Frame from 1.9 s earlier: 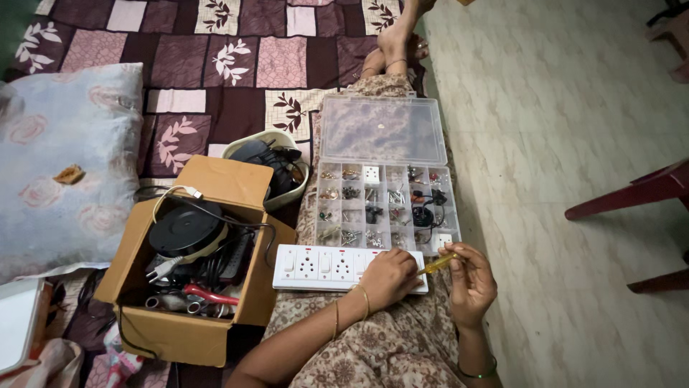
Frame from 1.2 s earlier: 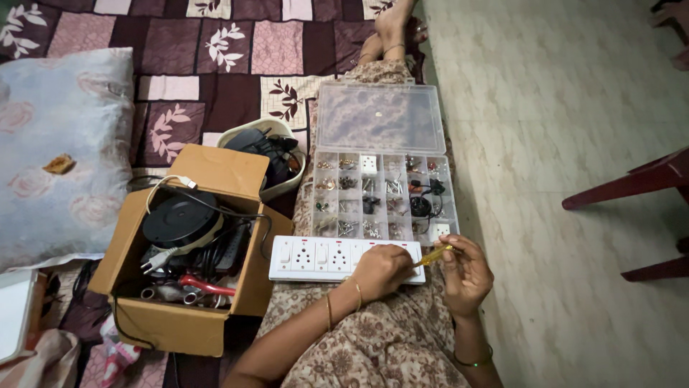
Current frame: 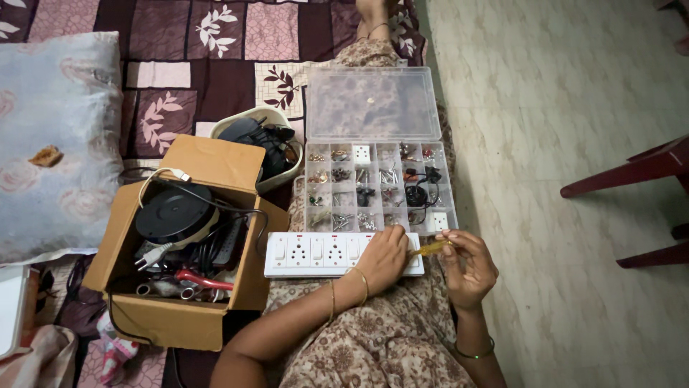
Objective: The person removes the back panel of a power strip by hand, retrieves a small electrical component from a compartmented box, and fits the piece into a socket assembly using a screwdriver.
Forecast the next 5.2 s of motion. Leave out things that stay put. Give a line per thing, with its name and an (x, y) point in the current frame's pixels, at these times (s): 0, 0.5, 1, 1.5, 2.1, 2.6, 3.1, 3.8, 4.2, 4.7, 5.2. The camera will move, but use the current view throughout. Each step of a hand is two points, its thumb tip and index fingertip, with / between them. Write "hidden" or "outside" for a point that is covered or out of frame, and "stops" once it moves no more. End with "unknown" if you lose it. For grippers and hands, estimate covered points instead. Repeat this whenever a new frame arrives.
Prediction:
yellow tester screwdriver: (430, 249) (436, 250) (392, 260) (368, 272) (361, 275) (359, 273) (363, 275) (366, 275) stops
clear compartment box with lid: (376, 163) (376, 163) (376, 163) (385, 164) (381, 169) (383, 170) (386, 175) stops
white power strip: (344, 254) (349, 271) stops
left hand: (408, 253)/(402, 246) (384, 180)/(380, 174) (379, 153)/(376, 148) (319, 158)/(301, 132) (317, 177)/(313, 176) (315, 177)/(311, 173) (319, 179)/(308, 181) (315, 184)/(304, 182) stops
right hand: (447, 244)/(452, 235) (468, 246)/(471, 239) (413, 250)/(414, 243) (387, 251)/(385, 240) (374, 250)/(373, 245) (373, 248)/(376, 242) (376, 249)/(379, 246) (380, 250)/(381, 246) stops

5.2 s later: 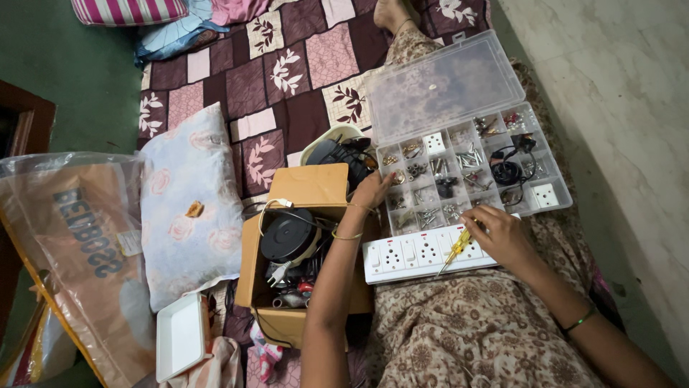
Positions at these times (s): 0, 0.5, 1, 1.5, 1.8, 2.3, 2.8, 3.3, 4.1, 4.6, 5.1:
yellow tester screwdriver: (458, 248) (456, 249) (457, 249) (457, 249) (458, 250) (467, 252) (505, 242) (487, 249) (471, 251) (484, 248) (464, 252)
white power strip: (441, 250) (441, 250) (441, 250) (441, 250) (441, 250) (441, 250) (441, 250) (445, 262) stops
left hand: (393, 173)/(383, 177) (393, 174)/(381, 180) (394, 175)/(383, 179) (394, 175)/(384, 182) (395, 175)/(384, 182) (399, 177)/(384, 187) (444, 220)/(446, 206) (469, 258)/(481, 254) (468, 272)/(476, 261) (477, 269)/(480, 263) (466, 267)/(478, 261)
right hand: (465, 220)/(467, 219) (466, 220)/(466, 218) (465, 222)/(467, 219) (466, 222)/(468, 220) (467, 222)/(468, 220) (469, 233)/(476, 211) (508, 242)/(520, 226) (483, 258)/(495, 242) (472, 263)/(475, 255) (478, 254)/(489, 243) (476, 264)/(473, 261)

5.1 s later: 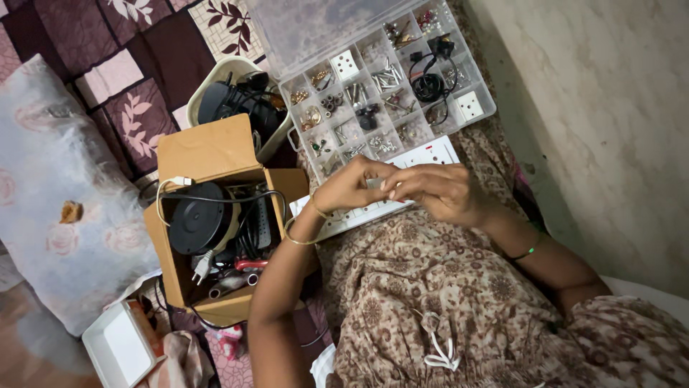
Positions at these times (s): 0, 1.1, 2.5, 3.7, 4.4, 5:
yellow tester screwdriver: (385, 188) (386, 184) (414, 185) (386, 191) (394, 186) (399, 184)
right hand: (400, 196)/(396, 195) (404, 184)/(396, 184) (411, 192)/(409, 177) (411, 197)/(392, 199) (408, 191)/(397, 189) (402, 202)/(396, 183)

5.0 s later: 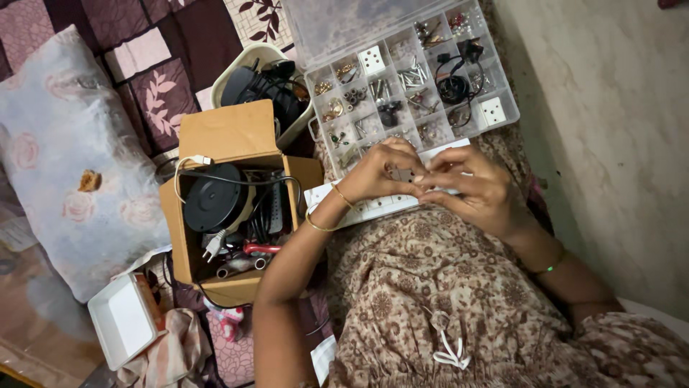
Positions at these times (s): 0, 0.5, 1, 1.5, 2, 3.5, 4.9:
yellow tester screwdriver: (421, 182) (423, 183) (433, 190) (420, 185) (428, 186) hidden hidden
left hand: (419, 197)/(420, 177) (426, 211)/(436, 180) (422, 198)/(425, 183) (423, 205)/(438, 176) (418, 197)/(424, 178) (424, 207)/(437, 169) (428, 203)/(434, 175)
right hand: (422, 200)/(419, 180) (438, 192)/(427, 188) (424, 206)/(419, 182) (439, 180)/(420, 186) (422, 205)/(420, 181) (441, 197)/(419, 194) (418, 215)/(417, 197)

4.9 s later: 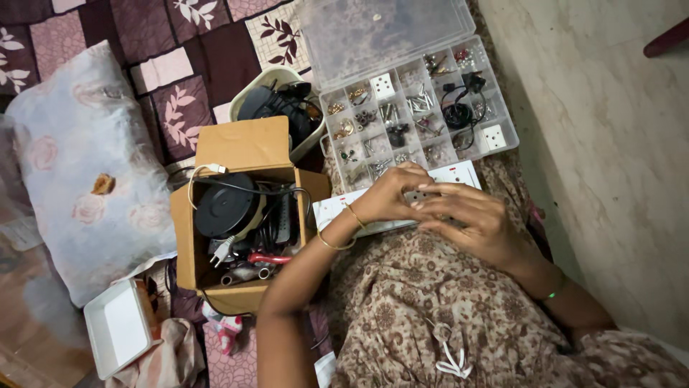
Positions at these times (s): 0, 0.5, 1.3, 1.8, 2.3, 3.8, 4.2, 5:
yellow tester screwdriver: hidden (428, 207) hidden hidden (436, 208) (370, 128) (362, 122) (343, 110)
left hand: (431, 219)/(437, 192) (437, 219)/(422, 193) (429, 218)/(431, 209) (428, 222)/(439, 208) (431, 218)/(428, 198) (372, 131)/(376, 121) (357, 121)/(365, 110) (341, 107)/(348, 97)
right hand: (422, 228)/(421, 211) (422, 223)/(434, 201) (429, 231)/(425, 206) (444, 206)/(431, 206) (430, 221)/(438, 201) (424, 210)/(426, 203) (425, 204)/(424, 201) (433, 76)/(433, 69)

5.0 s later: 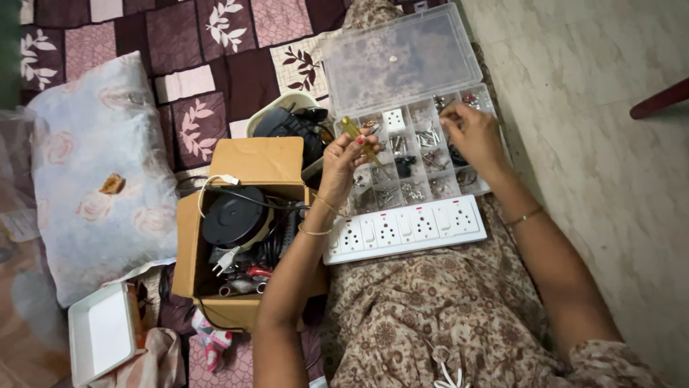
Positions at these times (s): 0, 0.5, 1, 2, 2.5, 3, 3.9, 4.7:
yellow tester screwdriver: (361, 142) (370, 140) (425, 185) (414, 209) (413, 194) (405, 191) stops
left hand: (360, 139)/(367, 131) (373, 140)/(380, 136) (421, 199)/(429, 193) (399, 226)/(409, 214) (399, 204)/(404, 197) stops
right hand: (444, 122)/(445, 115) (441, 133)/(440, 122) (430, 185)/(429, 162) (409, 215)/(414, 206) (407, 211)/(407, 198) (403, 212)/(407, 206) stops

